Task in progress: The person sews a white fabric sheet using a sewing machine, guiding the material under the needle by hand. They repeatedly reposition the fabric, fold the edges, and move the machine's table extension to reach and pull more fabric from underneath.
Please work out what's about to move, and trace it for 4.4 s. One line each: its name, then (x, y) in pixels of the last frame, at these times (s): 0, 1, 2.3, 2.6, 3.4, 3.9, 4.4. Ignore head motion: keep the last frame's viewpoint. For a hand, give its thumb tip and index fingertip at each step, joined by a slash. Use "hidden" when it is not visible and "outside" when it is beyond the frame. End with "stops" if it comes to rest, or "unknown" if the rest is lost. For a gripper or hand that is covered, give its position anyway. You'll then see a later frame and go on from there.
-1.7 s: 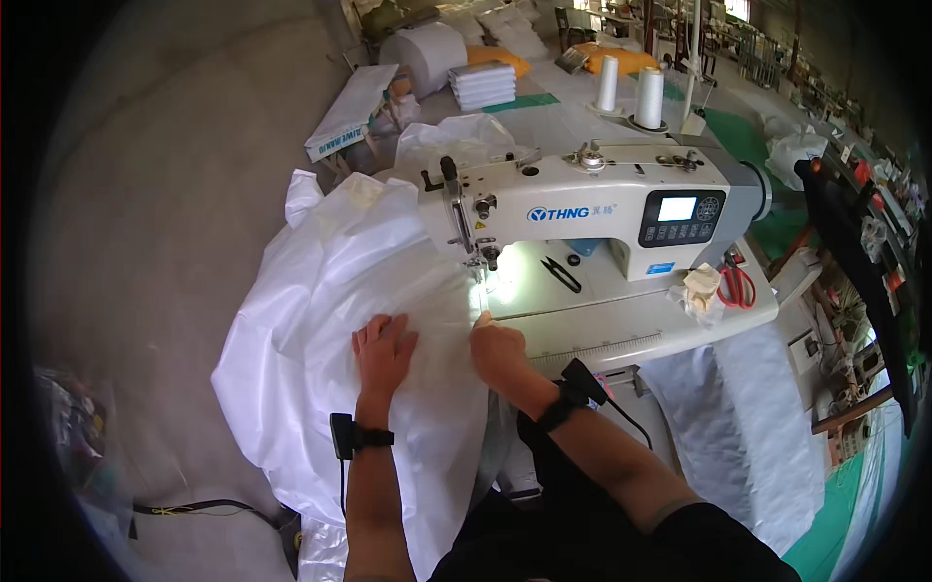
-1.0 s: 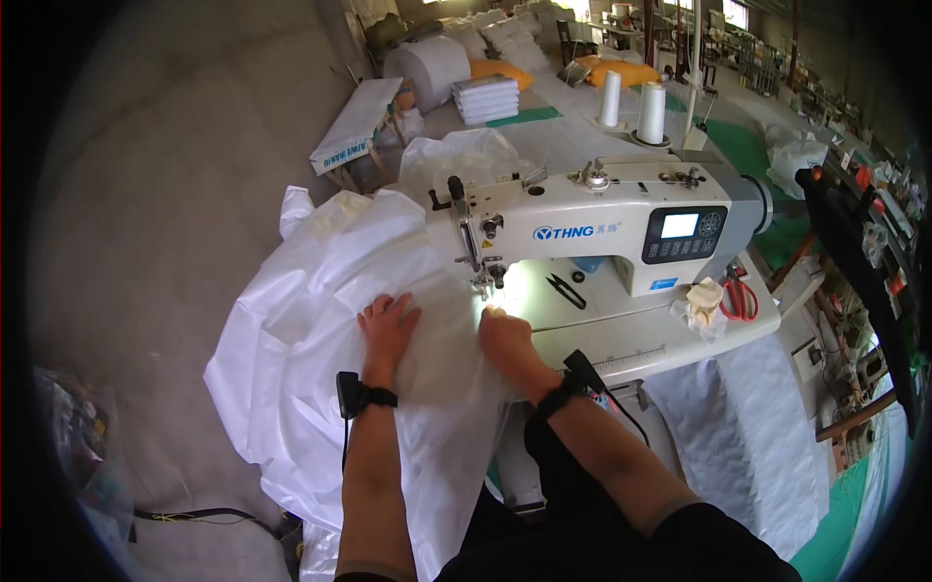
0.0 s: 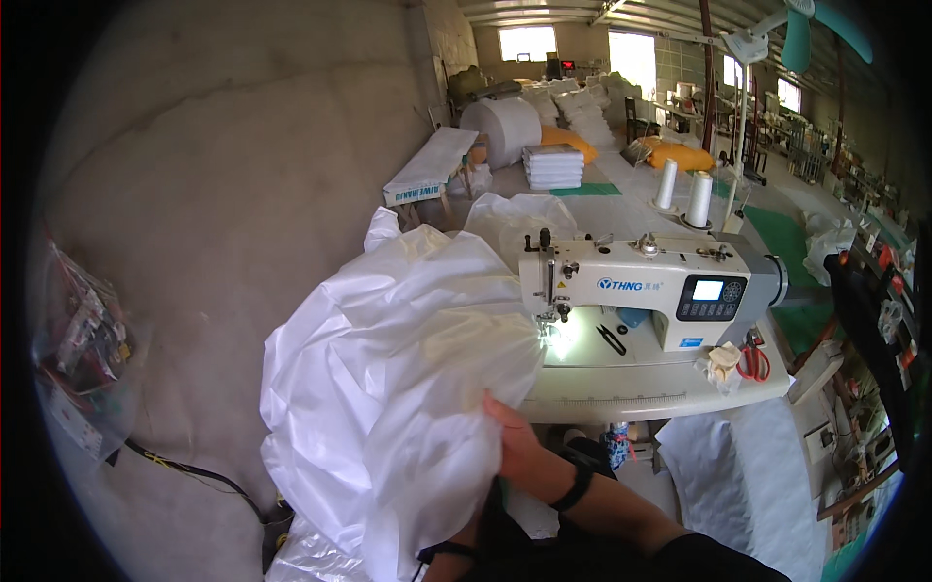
large white fabric sheet: (396, 378) (333, 371) (441, 411) (437, 409) (434, 419) (444, 413) (450, 412)
left hand: (461, 463)/(462, 450) (223, 426)/(219, 414) (413, 457)/(406, 434) (459, 506)/(455, 489) (445, 391)/(438, 366) (452, 455)/(452, 434) (517, 481)/(512, 469)
right hand: (479, 403)/(448, 408) (439, 409)/(434, 402) (559, 350)/(563, 350) (557, 327)/(564, 329) (524, 505)/(515, 500) (546, 456)/(547, 453) (504, 505)/(503, 508)

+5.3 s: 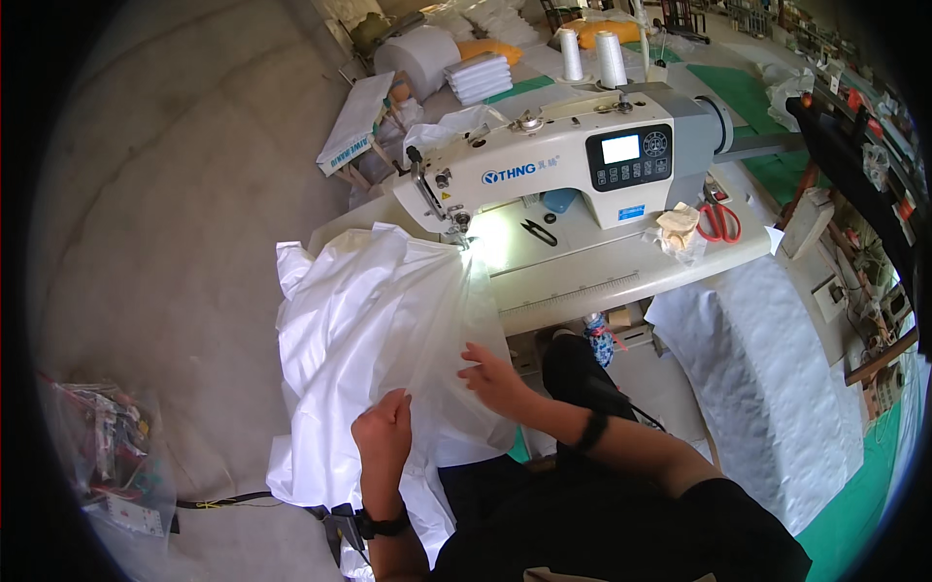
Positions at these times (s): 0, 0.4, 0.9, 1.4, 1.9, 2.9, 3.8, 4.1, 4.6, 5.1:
left hand: (405, 401)/(408, 398) (449, 413)/(457, 399) (487, 407)/(487, 397) (416, 283)/(408, 280) (467, 266)/(469, 256) (474, 268)/(475, 258) (474, 270)/(474, 255) (468, 271)/(473, 257) (468, 282)/(468, 269) (458, 270)/(464, 254)
right hand: (462, 373)/(458, 352) (422, 460)/(415, 453) (482, 363)/(484, 366) (464, 370)/(461, 380) (494, 297)/(504, 292) (495, 253)/(496, 244) (480, 279)/(485, 277) (476, 267)/(484, 264) (468, 273)/(474, 271) (478, 290)/(482, 280)

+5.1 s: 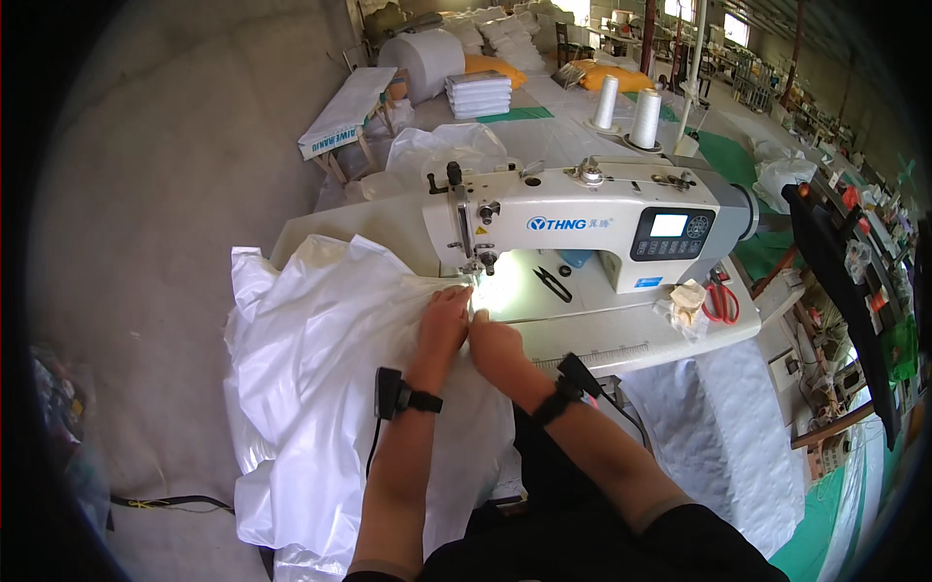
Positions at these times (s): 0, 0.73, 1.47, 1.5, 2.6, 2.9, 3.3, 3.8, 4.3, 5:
large white fabric sheet: (357, 393) (360, 400) (360, 377) (360, 376) (320, 350) (341, 360) (352, 382) (346, 395) (335, 439) (359, 413)
left hand: (458, 308)/(467, 291) (461, 317)/(472, 301) (431, 311)/(429, 294) (430, 307)/(428, 289) (331, 341)/(337, 314) (332, 346)/(328, 322) (447, 503)/(419, 472) (265, 506)/(262, 497) (255, 517)/(245, 529) (450, 492)/(444, 475)
right hand: (477, 333)/(482, 323) (476, 318)/(482, 312) (474, 320)/(479, 313) (473, 318)/(478, 311) (424, 448)/(415, 443) (425, 456)/(421, 435) (435, 466)/(427, 451) (506, 516)/(511, 519) (461, 491)/(452, 474) (460, 516)/(458, 515)

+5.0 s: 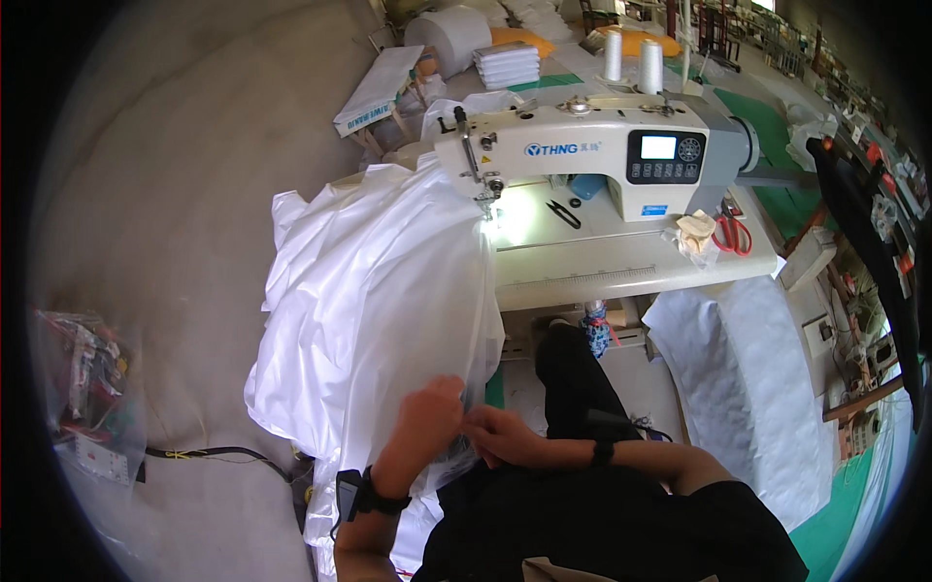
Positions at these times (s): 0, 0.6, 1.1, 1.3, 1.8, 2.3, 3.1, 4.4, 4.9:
large white fabric sheet: (382, 320) (383, 321) (388, 328) (390, 328) (373, 319) (381, 333) (380, 311) (372, 272) (369, 280)
left hand: (459, 398)/(456, 382) (442, 398)/(438, 401) (465, 399)/(467, 393) (483, 380)/(478, 366) (447, 374)/(441, 374) (487, 402)/(479, 409) (492, 351)/(489, 353) (377, 239)/(373, 228) (386, 380)/(387, 358)
right hand: (468, 426)/(467, 427) (480, 404)/(494, 384) (476, 443)/(484, 442) (476, 451)/(488, 447) (400, 379)/(405, 362) (503, 339)/(504, 337) (493, 304)/(502, 275) (479, 294)/(487, 295) (494, 345)/(495, 352)

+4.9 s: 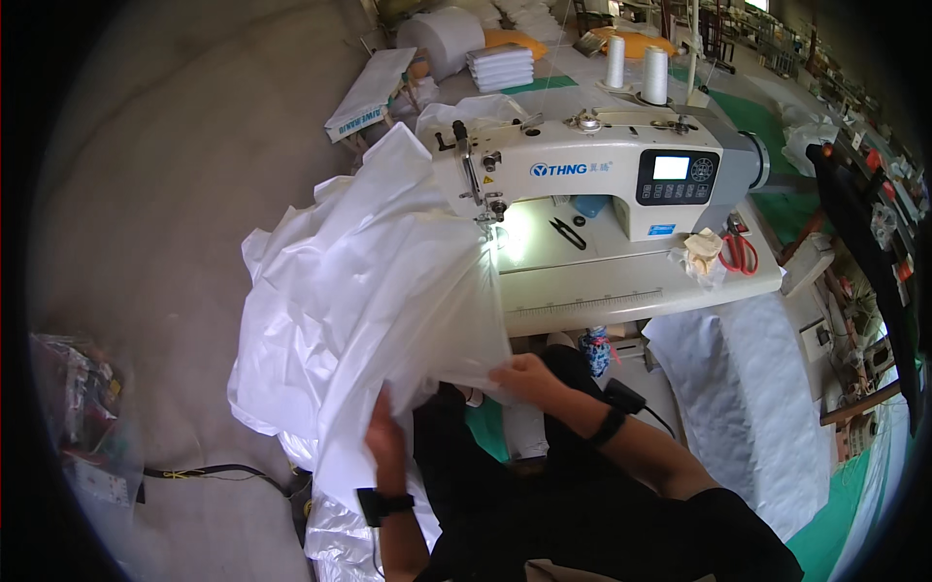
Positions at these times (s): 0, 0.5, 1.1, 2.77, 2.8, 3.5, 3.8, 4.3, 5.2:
large white fabric sheet: (364, 306) (372, 305) (376, 321) (371, 324) (372, 326) (366, 323) (367, 325) (365, 330) (370, 294)
left hand: (386, 408)/(385, 386) (365, 414)/(360, 386) (415, 442)/(415, 429) (483, 341)/(481, 333) (487, 339)/(486, 334) (476, 357)/(470, 362) (486, 375)/(478, 379) (494, 366)/(487, 370) (398, 272)/(379, 258)
right hand: (496, 372)/(497, 378) (482, 404)/(477, 397) (481, 380)/(477, 396) (509, 387)/(513, 383) (510, 390)/(514, 387) (435, 398)/(432, 392) (486, 404)/(491, 400) (487, 290)/(494, 279) (494, 293)/(497, 265)

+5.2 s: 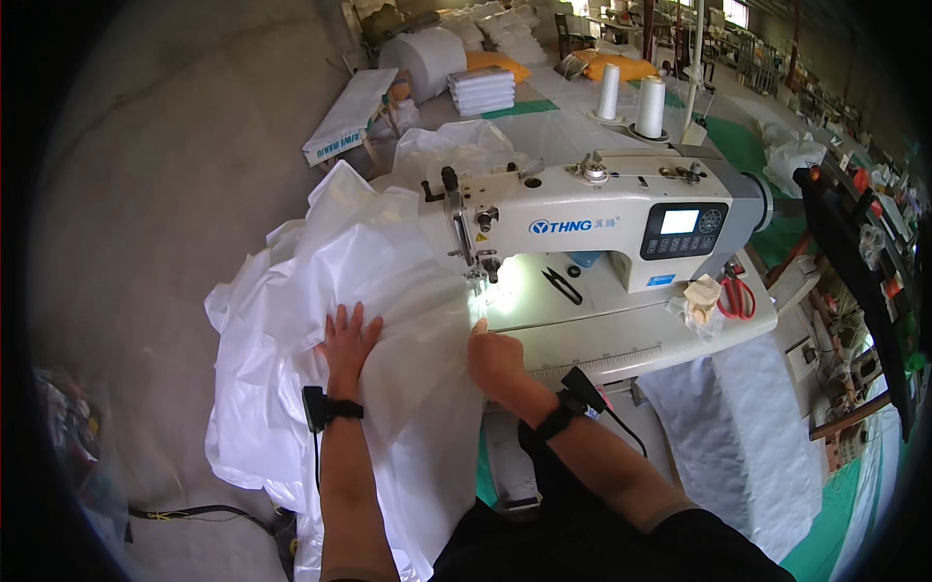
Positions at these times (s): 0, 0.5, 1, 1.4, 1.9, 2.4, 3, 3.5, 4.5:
large white fabric sheet: (349, 349) (339, 359) (345, 370) (344, 369) (338, 359) (339, 360) (342, 367) (345, 366) (344, 351)
left hand: (379, 324)/(358, 307) (399, 325)/(387, 311) (478, 410)/(461, 389) (429, 371)/(435, 353) (436, 365)/(442, 349) (459, 397)/(465, 381) (492, 402)/(487, 396) (472, 339)/(478, 323) (466, 301)/(464, 290)
right hand: (483, 350)/(486, 319) (482, 369)/(490, 358) (460, 458)/(452, 449) (494, 398)/(491, 387) (432, 384)/(424, 365) (417, 420)/(410, 406) (484, 323)/(495, 317) (490, 348)/(492, 327) (493, 342)/(496, 317)

